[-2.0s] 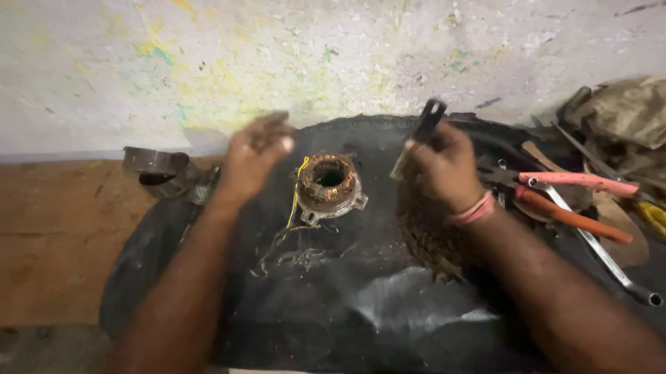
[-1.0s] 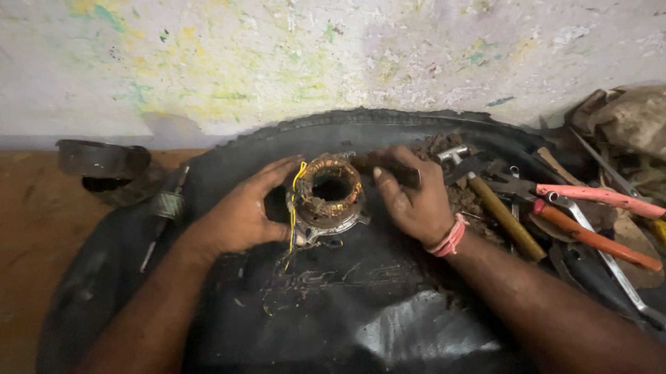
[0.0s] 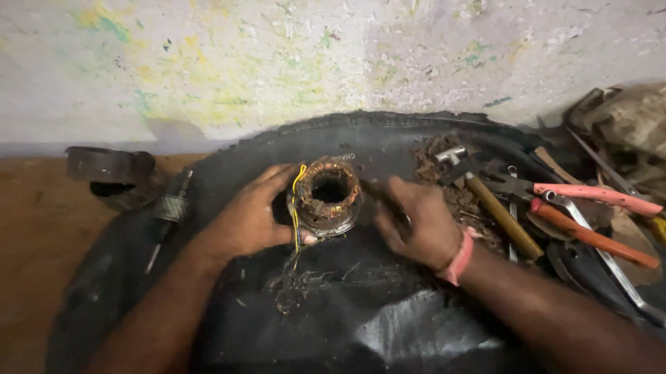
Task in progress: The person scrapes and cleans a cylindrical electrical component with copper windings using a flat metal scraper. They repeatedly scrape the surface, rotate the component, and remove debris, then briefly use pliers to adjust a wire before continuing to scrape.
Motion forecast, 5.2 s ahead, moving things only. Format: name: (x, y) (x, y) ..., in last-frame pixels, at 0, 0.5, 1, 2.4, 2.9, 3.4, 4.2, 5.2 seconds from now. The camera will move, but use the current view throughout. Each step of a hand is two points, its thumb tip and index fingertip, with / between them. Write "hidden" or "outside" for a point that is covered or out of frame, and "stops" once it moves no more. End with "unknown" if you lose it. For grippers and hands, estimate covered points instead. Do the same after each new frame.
flat metal scraper with black handle: (387, 202) (386, 197) (374, 171) (399, 220) (399, 225) (402, 189) (404, 208) (411, 190)
right hand: (378, 205)/(380, 193) (377, 202)/(375, 189) (370, 174)/(360, 158) (393, 226)/(386, 208) (402, 232)/(387, 214) (394, 193)/(396, 193) (391, 201)/(399, 198) (398, 195)/(397, 176)

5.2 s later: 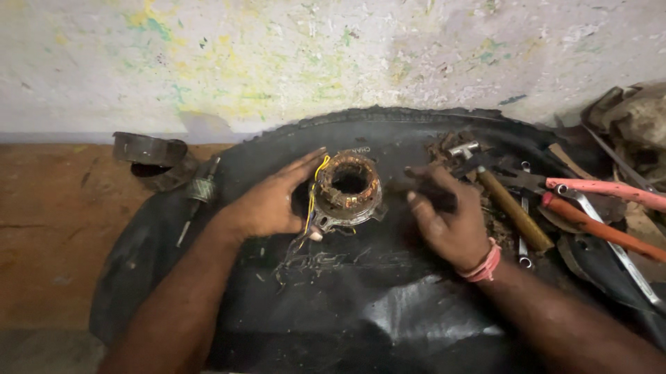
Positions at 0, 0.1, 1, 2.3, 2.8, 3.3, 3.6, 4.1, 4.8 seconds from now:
motor stator with copper windings: (348, 189) (348, 189) (352, 180) (358, 173) stops
flat metal scraper with black handle: (425, 192) (423, 193) (427, 173) (416, 180) (418, 186) (414, 196) (421, 190) (418, 165) (417, 169)
left hand: (315, 240)/(325, 156) (317, 239)/(326, 155) (339, 225)/(319, 131) (351, 215)/(333, 131) stops
right hand: (412, 197)/(411, 178) (415, 195)/(413, 180) (423, 168)/(421, 169) (406, 186)/(416, 186) (409, 185)/(413, 183) (404, 190)/(411, 189) (407, 179)/(411, 178) (408, 168)/(416, 172) (411, 172)/(420, 172)

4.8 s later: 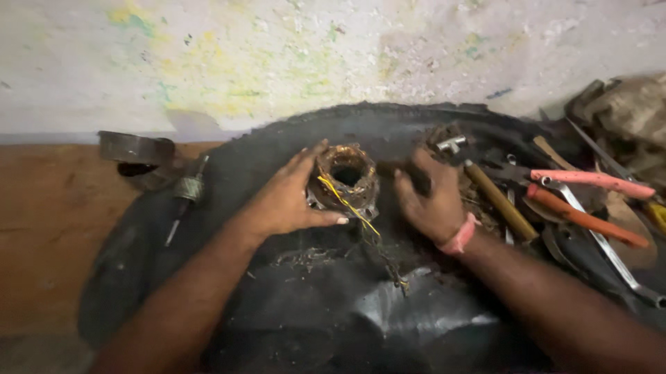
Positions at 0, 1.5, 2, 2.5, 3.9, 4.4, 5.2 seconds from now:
flat metal scraper with black handle: (409, 173) (405, 191) (415, 180) (417, 184) (410, 196) (413, 195) (410, 185)
right hand: (402, 177)/(411, 177) (395, 197)/(406, 196) (400, 190)/(407, 189) (404, 191)/(410, 192) (406, 189)/(405, 189) (406, 184)/(407, 176) (406, 173)/(408, 172)

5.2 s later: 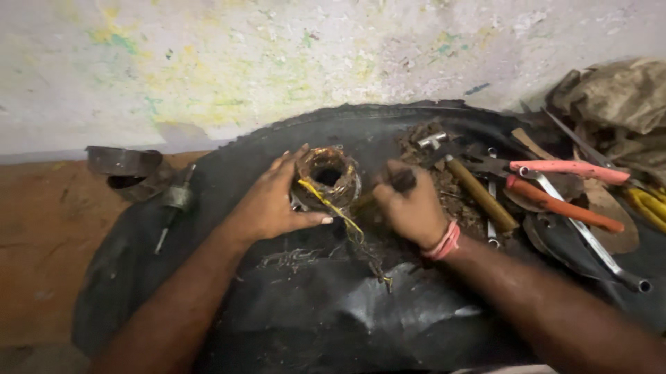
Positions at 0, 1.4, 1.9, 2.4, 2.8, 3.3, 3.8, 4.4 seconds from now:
flat metal scraper with black handle: (385, 190) (383, 177) (376, 176) (383, 189) (419, 149) (418, 149) (395, 168) (376, 187)
left hand: (326, 223)/(304, 146) (330, 221)/(306, 145) (329, 221)/(305, 143) (331, 221)/(305, 145) (319, 229)/(298, 134) (337, 203)/(273, 130) (325, 224)/(291, 118) (330, 221)/(292, 126)
right hand: (381, 179)/(383, 177) (370, 172)/(375, 165) (369, 178)/(378, 171) (375, 184)/(379, 179) (412, 145)/(408, 142) (411, 143)/(410, 142) (387, 165)/(390, 165) (368, 186)/(370, 181)

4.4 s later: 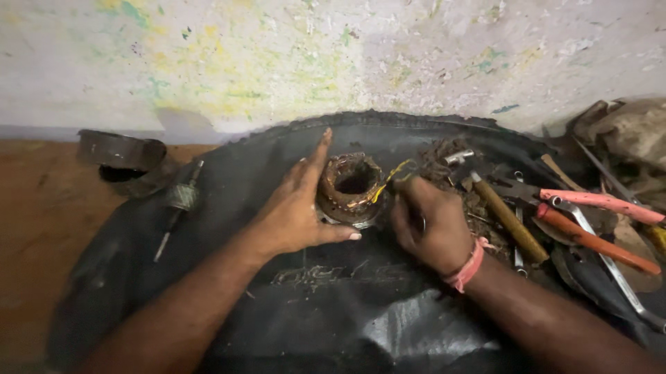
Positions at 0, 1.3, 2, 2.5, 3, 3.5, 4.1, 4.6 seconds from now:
flat metal scraper with black handle: (410, 208) (432, 230) (400, 245) (431, 257) (414, 245) (430, 274) (397, 254) (368, 264)
left hand: (352, 238)/(321, 132) (349, 240)/(321, 137) (350, 242)/(318, 136) (346, 243)/(315, 139) (349, 244)/(319, 139) (345, 243)/(314, 140) stops
right hand: (400, 205)/(403, 201) (419, 233)/(413, 222) (410, 269)/(395, 236) (419, 258)/(415, 243) (410, 249)/(402, 235) (415, 270)/(407, 262) (413, 276)/(393, 246) (382, 274)/(359, 244)

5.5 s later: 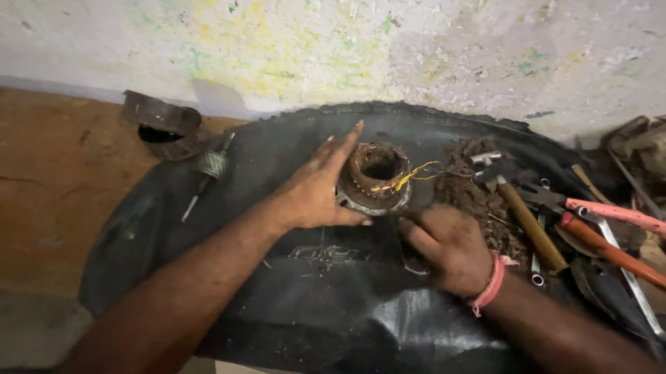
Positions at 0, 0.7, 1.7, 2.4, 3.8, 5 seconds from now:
flat metal scraper with black handle: (406, 239) (384, 221) (380, 243) (411, 214) (425, 225) (447, 216)
right hand: (397, 265)/(391, 220) (398, 231)/(379, 215) (383, 252)/(370, 229) (406, 222)/(392, 209) (420, 239)/(398, 218) (439, 221)/(436, 206)

